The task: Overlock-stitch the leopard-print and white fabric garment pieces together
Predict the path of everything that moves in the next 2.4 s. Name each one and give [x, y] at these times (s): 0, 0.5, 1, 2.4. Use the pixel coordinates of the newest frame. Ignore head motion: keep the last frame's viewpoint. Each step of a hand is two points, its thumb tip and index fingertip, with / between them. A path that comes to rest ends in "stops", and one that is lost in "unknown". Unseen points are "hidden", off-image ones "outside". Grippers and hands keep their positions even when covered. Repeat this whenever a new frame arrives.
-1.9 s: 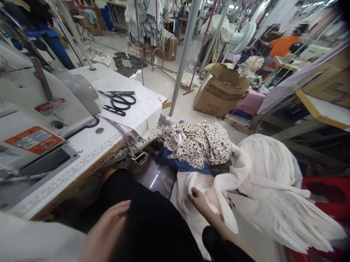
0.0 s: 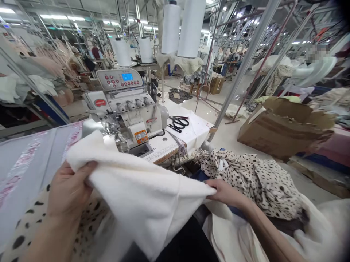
white fabric piece: [145, 200] [111, 201] [28, 260] [69, 199]
right hand: [209, 197]/[209, 196] [240, 154]/[239, 154] [101, 182]/[92, 185] [102, 206]/[111, 209]

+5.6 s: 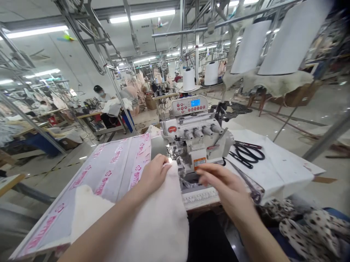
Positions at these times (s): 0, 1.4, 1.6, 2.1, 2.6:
white fabric piece: [150, 226] [157, 215] [159, 215] [159, 210] [168, 208]
left hand: [168, 163]/[168, 165] [167, 156]/[168, 157] [167, 159]/[166, 156] [166, 158]/[161, 163] [166, 158]/[164, 163]
right hand: [201, 175]/[195, 169] [181, 157]/[179, 159] [183, 172]/[183, 176] [180, 206]/[185, 207] [194, 216]/[204, 235]

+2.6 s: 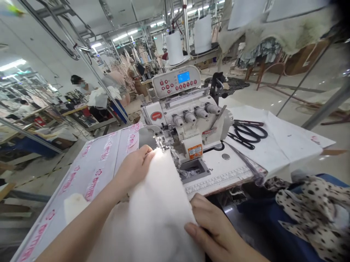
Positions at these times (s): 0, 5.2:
white fabric piece: [156, 215] [90, 168]
left hand: [153, 152]/[151, 157] [41, 165]/[56, 155]

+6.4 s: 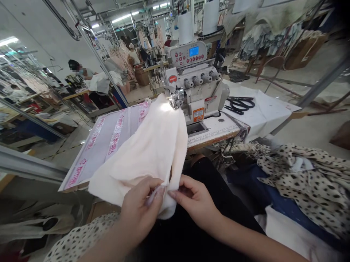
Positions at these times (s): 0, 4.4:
white fabric piece: [148, 156] [163, 135]
left hand: [162, 190]/[165, 186] [143, 128]/[139, 124]
right hand: [169, 193]/[169, 193] [191, 142]/[191, 153]

